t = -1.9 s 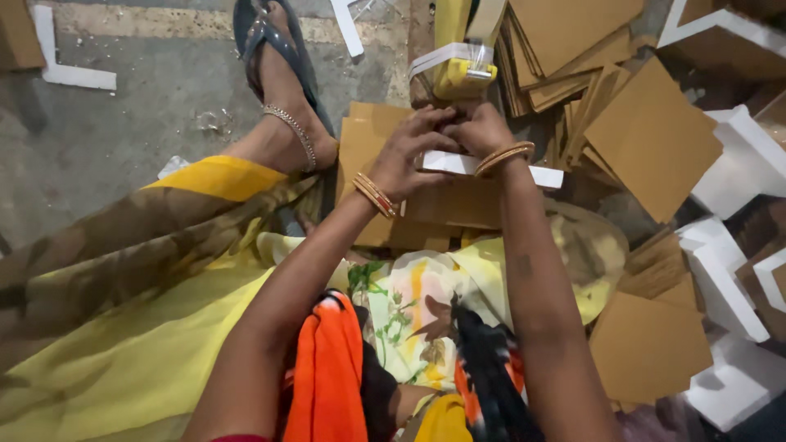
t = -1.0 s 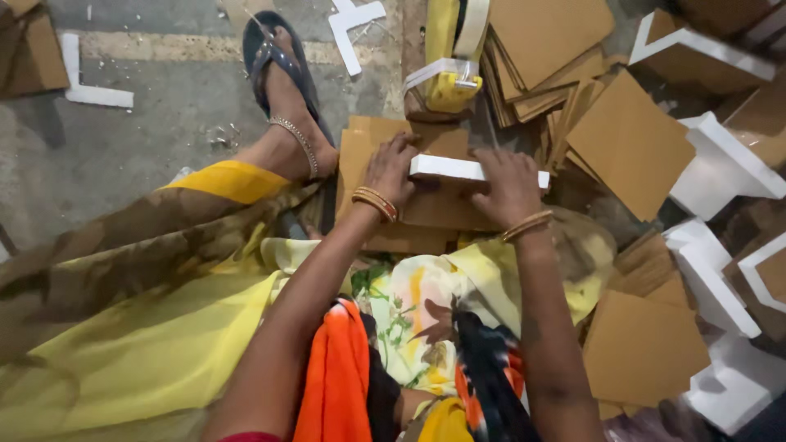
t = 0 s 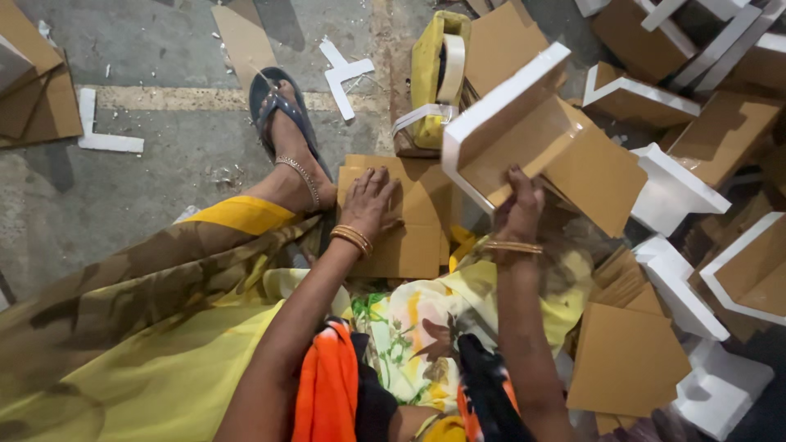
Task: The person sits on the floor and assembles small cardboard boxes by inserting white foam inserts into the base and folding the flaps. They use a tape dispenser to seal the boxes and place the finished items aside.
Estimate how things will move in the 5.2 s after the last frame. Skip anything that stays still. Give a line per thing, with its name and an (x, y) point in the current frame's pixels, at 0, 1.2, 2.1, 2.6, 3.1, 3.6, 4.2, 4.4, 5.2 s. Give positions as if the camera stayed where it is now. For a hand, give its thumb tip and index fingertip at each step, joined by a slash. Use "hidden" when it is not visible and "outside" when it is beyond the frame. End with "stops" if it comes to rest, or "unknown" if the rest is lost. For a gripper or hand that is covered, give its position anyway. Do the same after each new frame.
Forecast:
white L-shaped foam insert: hidden hidden (708, 32) (401, 242) (383, 285) (388, 284) (378, 285) (375, 291) (401, 230)
large brown cardboard sheet: (395, 219) (395, 219) (395, 219) (395, 219) (397, 220) (403, 232) (416, 181) (405, 188) hidden
left hand: (400, 222)/(398, 178) (406, 227)/(402, 186) (409, 223)/(402, 183) (363, 202)/(368, 190) (371, 194)/(372, 179) (395, 197)/(395, 188) (358, 171)/(360, 167) (351, 168)/(359, 156) (413, 237)/(402, 200)
right hand: (516, 172)/(520, 164) outside (608, 120)/(641, 98) (444, 288)/(436, 249) (409, 311)/(402, 280) (416, 315)/(404, 285) (414, 323)/(387, 304) (412, 325)/(387, 313) (408, 278)/(399, 233)

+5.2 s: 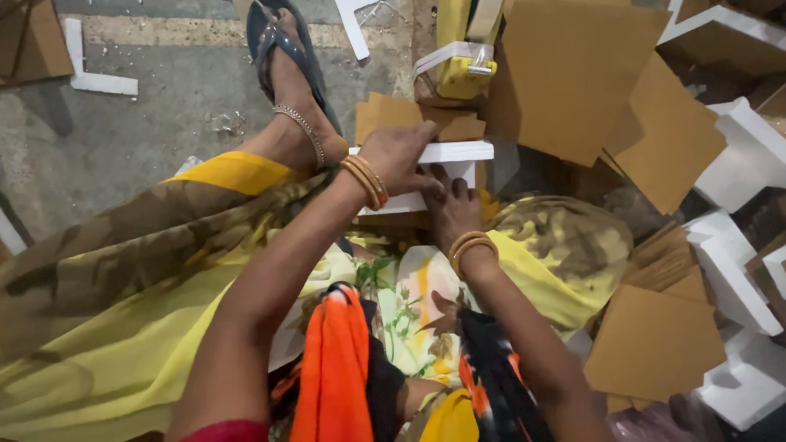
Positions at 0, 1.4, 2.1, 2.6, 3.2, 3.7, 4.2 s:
white L-shaped foam insert: (424, 172) (420, 146) (425, 138) (423, 144) (425, 143) stops
large brown cardboard sheet: (577, 77) (577, 77) (577, 77) (577, 77) (577, 77) (577, 77) (651, 43)
left hand: (437, 180)/(428, 138) (391, 130)/(368, 89) (400, 128)/(365, 95) (399, 134)/(375, 99) (429, 143)/(430, 104) stops
right hand: (428, 225)/(421, 175) (451, 155)/(469, 126) (457, 133)/(474, 115) (448, 142)/(473, 126) (446, 146)/(474, 125) (544, 135)/(557, 117) (687, 80)/(722, 66)

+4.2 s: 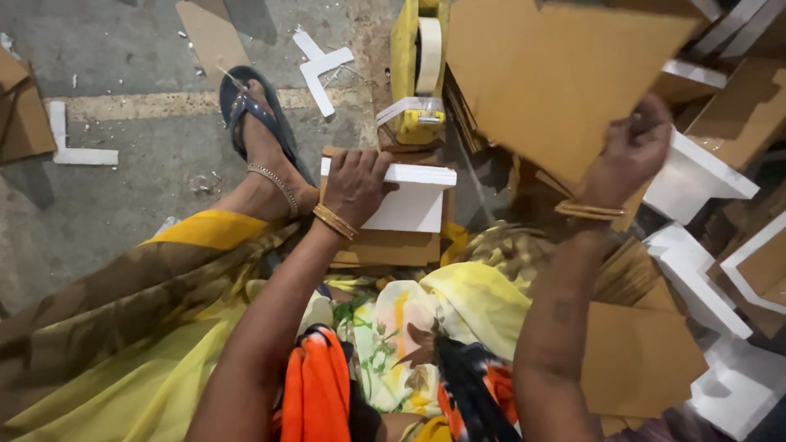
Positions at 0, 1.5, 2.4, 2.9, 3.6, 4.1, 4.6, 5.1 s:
white L-shaped foam insert: (395, 190) (395, 186) (399, 184) (399, 176) (399, 172) (395, 169) (396, 166) (388, 166)
large brown cardboard sheet: (575, 88) (511, 53) stops
small brown cardboard sheet: hidden (603, 145) (522, 172) (391, 212) (394, 203) stops
left hand: (395, 186)/(387, 157) (396, 182)/(388, 154) (393, 179)/(390, 153) (401, 188)/(397, 153) (375, 177)/(390, 151) (348, 180)/(337, 134) (345, 167)/(349, 142) (386, 165)/(390, 138)
right hand: (616, 114)/(643, 100) (619, 203)/(607, 139) (515, 230)/(517, 188) (399, 251)/(395, 210) (449, 189)/(470, 141) (428, 182)/(452, 155) (424, 175)/(456, 150) (458, 170)/(453, 144)

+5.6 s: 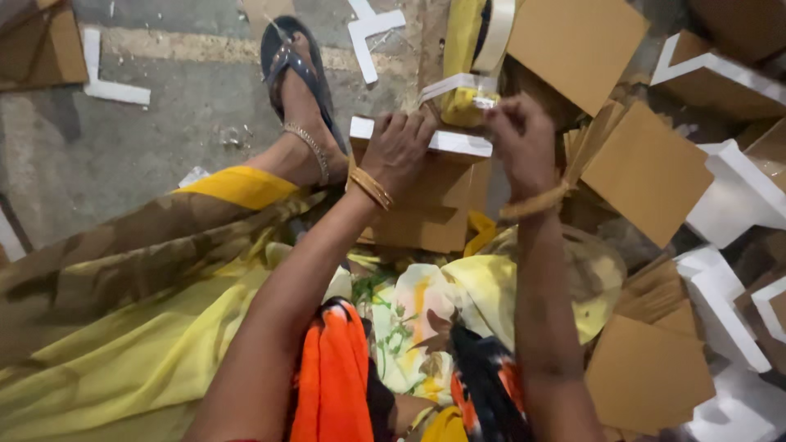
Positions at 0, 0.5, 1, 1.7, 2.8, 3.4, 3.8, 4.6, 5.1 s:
white L-shaped foam insert: (422, 142) (422, 141) (422, 138) (433, 159) (432, 161) (431, 158) (431, 159) (447, 168) (486, 161)
small brown cardboard sheet: (420, 178) (419, 178) (420, 176) (422, 193) (426, 197) (423, 196) (421, 195) (434, 199) (468, 193)
left hand: (418, 144)/(428, 115) (421, 140)/(432, 122) (418, 141)/(430, 121) (434, 161)/(447, 142) (433, 165)/(442, 145) (431, 165)/(443, 146) (432, 162)/(449, 142) (386, 160)/(404, 137) (438, 152)/(445, 130)
right hand: (490, 116)/(491, 117) (468, 172)/(476, 163) (474, 159)/(505, 116) (492, 117)/(510, 86) (492, 152)/(475, 141) (496, 153)/(499, 142) (466, 181)/(475, 165) (515, 97)/(509, 94) (449, 170)/(451, 161)

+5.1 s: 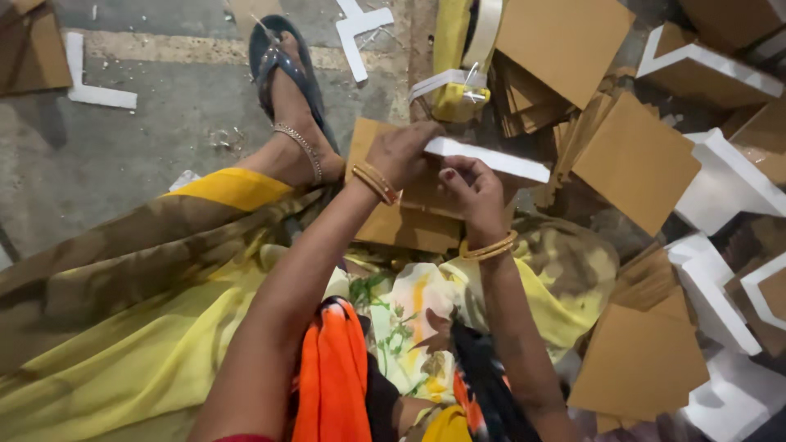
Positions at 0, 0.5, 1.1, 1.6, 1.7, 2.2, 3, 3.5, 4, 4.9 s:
white L-shaped foam insert: (481, 162) (496, 154) (493, 151) (491, 153) (492, 154) (509, 173) (489, 190) (488, 185) (488, 189) (471, 166)
small brown cardboard sheet: (464, 194) (484, 189) (479, 185) (476, 189) (476, 190) (485, 205) (471, 219) (473, 215) (474, 217) (460, 200)
left hand: (434, 154)/(440, 133) (443, 158)/(450, 123) (438, 158)/(443, 126) (427, 162)/(439, 125) (430, 162)/(441, 124) (448, 176)/(463, 147) (424, 180)/(442, 161) (430, 182)/(441, 159) (456, 194)/(461, 160) (437, 185)/(431, 134)
right hand: (446, 172)/(447, 162) (442, 174)/(446, 165) (459, 180)/(466, 173) (462, 122)/(496, 73) (461, 124)/(495, 78) (477, 140)/(512, 83) (454, 150)/(485, 103) (448, 152)/(465, 105) (456, 152)/(462, 111) (509, 191)/(498, 156)

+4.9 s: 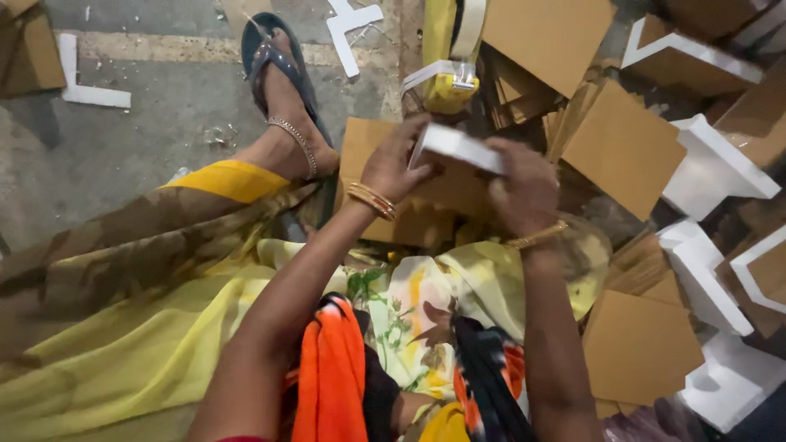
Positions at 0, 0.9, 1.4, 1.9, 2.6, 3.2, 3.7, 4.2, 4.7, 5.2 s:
white L-shaped foam insert: (464, 152) (407, 153) (409, 140) (409, 133) (409, 131) (417, 160) (420, 154) (450, 161) (443, 156) (492, 139)
small brown cardboard sheet: (454, 187) (405, 184) (408, 177) (409, 173) (412, 171) (410, 196) (412, 192) (437, 192) (432, 189) (479, 175)
left hand: (431, 172)/(424, 123) (419, 152)/(430, 123) (426, 143)/(429, 127) (430, 155)/(427, 127) (422, 144)/(433, 126) (427, 164)/(438, 151) (430, 158)/(441, 143) (377, 143)/(396, 128) (384, 140)/(398, 128) (428, 135)/(433, 107)
right hand: (502, 176)/(490, 141) (500, 92)/(492, 90) (462, 162)/(463, 160) (463, 163)/(481, 145) (453, 111)/(480, 65) (461, 163)/(452, 141) (454, 177)/(458, 164) (512, 192)/(498, 164) (475, 88)/(471, 91) (440, 157)/(439, 149)

